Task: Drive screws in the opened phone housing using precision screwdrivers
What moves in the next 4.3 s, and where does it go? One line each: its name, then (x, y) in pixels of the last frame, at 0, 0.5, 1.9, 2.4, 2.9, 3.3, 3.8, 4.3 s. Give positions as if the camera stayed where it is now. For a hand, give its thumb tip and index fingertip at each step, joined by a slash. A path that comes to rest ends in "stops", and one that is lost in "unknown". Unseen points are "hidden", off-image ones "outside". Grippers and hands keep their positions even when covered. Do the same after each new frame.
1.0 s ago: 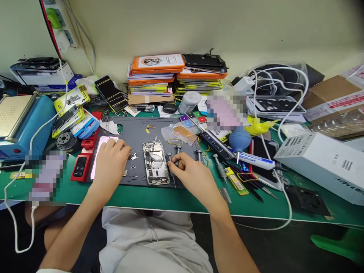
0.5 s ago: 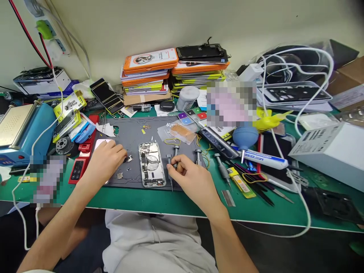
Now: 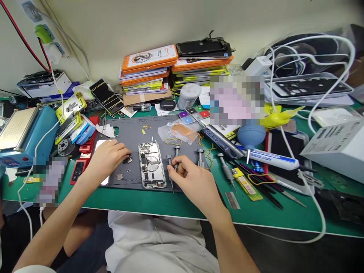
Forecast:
gray precision screwdriver: (170, 168) (170, 168) (171, 168) (194, 158) (184, 169) (161, 185) (151, 188) (157, 186)
left hand: (127, 154)/(128, 154) (132, 152)/(130, 153) (128, 139)/(130, 141) (125, 136)/(128, 138) (132, 186)/(137, 187) (139, 187)/(142, 187) stops
right hand: (169, 166)/(173, 168) (169, 167)/(172, 168) (170, 167)/(174, 168) (188, 163)/(190, 161) (175, 173)/(184, 156) (154, 187)/(154, 174) (147, 187)/(140, 182) (152, 192)/(149, 178)

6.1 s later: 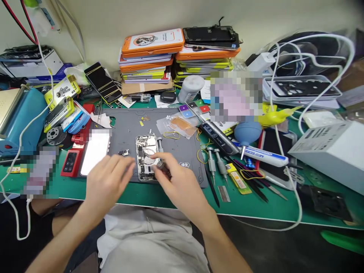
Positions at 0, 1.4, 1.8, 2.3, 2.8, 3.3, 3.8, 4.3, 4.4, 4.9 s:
gray precision screwdriver: (160, 165) (188, 160) (195, 162) (154, 183) (155, 185) (148, 188) (150, 184) (193, 152) (191, 151) (168, 150)
left hand: (131, 163)/(132, 162) (139, 185)/(143, 176) (135, 183)/(144, 176) (137, 183)/(144, 177) (137, 184)/(144, 178) (138, 185)/(143, 179) (138, 186)/(144, 179) (136, 185)/(144, 175) (135, 184)/(143, 174) (133, 184)/(141, 183)
right hand: (156, 168)/(151, 163) (183, 163)/(184, 145) (197, 158)/(205, 141) (149, 176)/(146, 172) (152, 177)/(146, 173) (149, 180)/(145, 175) (149, 180)/(145, 179) (192, 151)/(201, 127) (186, 152)/(190, 132) (170, 155)/(171, 143)

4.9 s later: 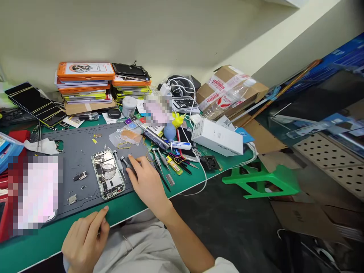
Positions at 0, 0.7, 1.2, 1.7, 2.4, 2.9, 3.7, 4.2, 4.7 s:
gray precision screwdriver: (126, 164) (122, 171) stops
gray precision screwdriver: (158, 159) (158, 159) (156, 151) (93, 157) (107, 180) (111, 182) (109, 186) (108, 189) (106, 193)
left hand: (99, 212)/(107, 206) (102, 220)/(108, 219) (102, 226)/(109, 223) (100, 223)/(107, 221) (96, 216)/(93, 199) (98, 209)/(105, 200) (96, 213)/(104, 201) (95, 212)/(102, 202) (98, 215)/(103, 210)
right hand: (128, 167)/(127, 157) (158, 158)/(161, 160) (151, 151)/(158, 151) (95, 158)/(87, 155) (109, 173)/(111, 156) (108, 185)/(113, 162) (108, 189)/(114, 167) (106, 196)/(113, 175) (103, 199)/(110, 180)

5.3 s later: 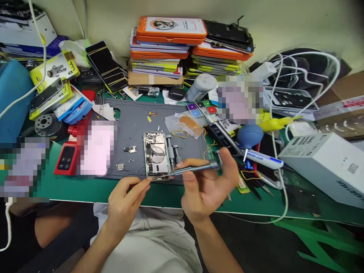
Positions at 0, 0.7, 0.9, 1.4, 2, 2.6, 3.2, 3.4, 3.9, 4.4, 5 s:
gray precision screwdriver: (195, 168) (173, 170) (171, 170) (165, 174) (166, 173) (169, 172) (169, 173) (171, 171) (169, 170) stops
left hand: (143, 183)/(151, 178) (147, 182)/(153, 176) (147, 182)/(153, 177) (149, 184)/(153, 180) (150, 183)/(153, 179) (139, 189)/(141, 198) (144, 187)/(149, 183) (143, 187)/(149, 182) (142, 185)/(148, 179) (142, 185)/(149, 179) (143, 186)/(151, 181)
right hand: (182, 171)/(212, 151) (168, 173)/(179, 161) (165, 172)/(176, 162) (174, 176)/(177, 170) (173, 176)/(173, 167) (161, 172)/(170, 165) (163, 178)/(184, 160) (165, 175)/(186, 158) (167, 174)/(186, 155) (166, 173)/(183, 155) (165, 173)/(179, 152)

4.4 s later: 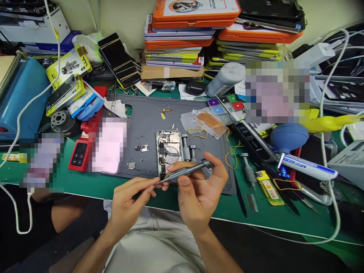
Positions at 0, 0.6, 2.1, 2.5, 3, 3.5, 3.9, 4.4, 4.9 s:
gray precision screwdriver: (185, 171) (183, 170) (187, 175) (189, 175) (186, 173) (177, 172) (173, 173) (177, 174) (193, 179)
left hand: (153, 186)/(161, 180) (154, 187)/(163, 182) (160, 186)/(167, 176) (160, 186)/(166, 176) (158, 184)/(164, 176) (159, 185)/(164, 178) (159, 187)/(164, 179) (158, 187)/(164, 179) (162, 186)/(160, 179)
right hand: (181, 176)/(203, 157) (180, 175)/(198, 154) (175, 176)/(201, 170) (177, 174)/(205, 171) (175, 173)/(200, 166) (170, 172)/(184, 162) (166, 174)/(174, 163) (167, 173)/(183, 164) (177, 181)/(210, 170)

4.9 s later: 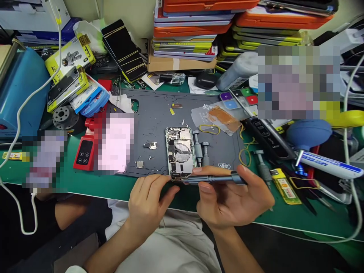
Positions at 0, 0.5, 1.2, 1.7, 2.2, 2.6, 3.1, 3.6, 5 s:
gray precision screwdriver: (213, 179) (210, 183) (213, 178) (212, 179) (214, 180) (217, 177) (215, 174) (220, 171) (220, 173)
left hand: (173, 186)/(172, 178) (169, 184)/(174, 182) (170, 186)/(176, 184) (170, 187)/(174, 187) (176, 203)/(167, 177) (122, 170)/(110, 156) (116, 172)/(104, 160) (115, 175)/(112, 170) (116, 177)/(110, 171)
right hand: (192, 180)/(237, 170) (194, 185)/(235, 175) (204, 184)/(243, 164) (200, 186)/(237, 165) (201, 185)/(241, 167) (200, 179)/(246, 166) (199, 178)/(243, 164) (199, 173)/(249, 162) (196, 174)/(245, 162)

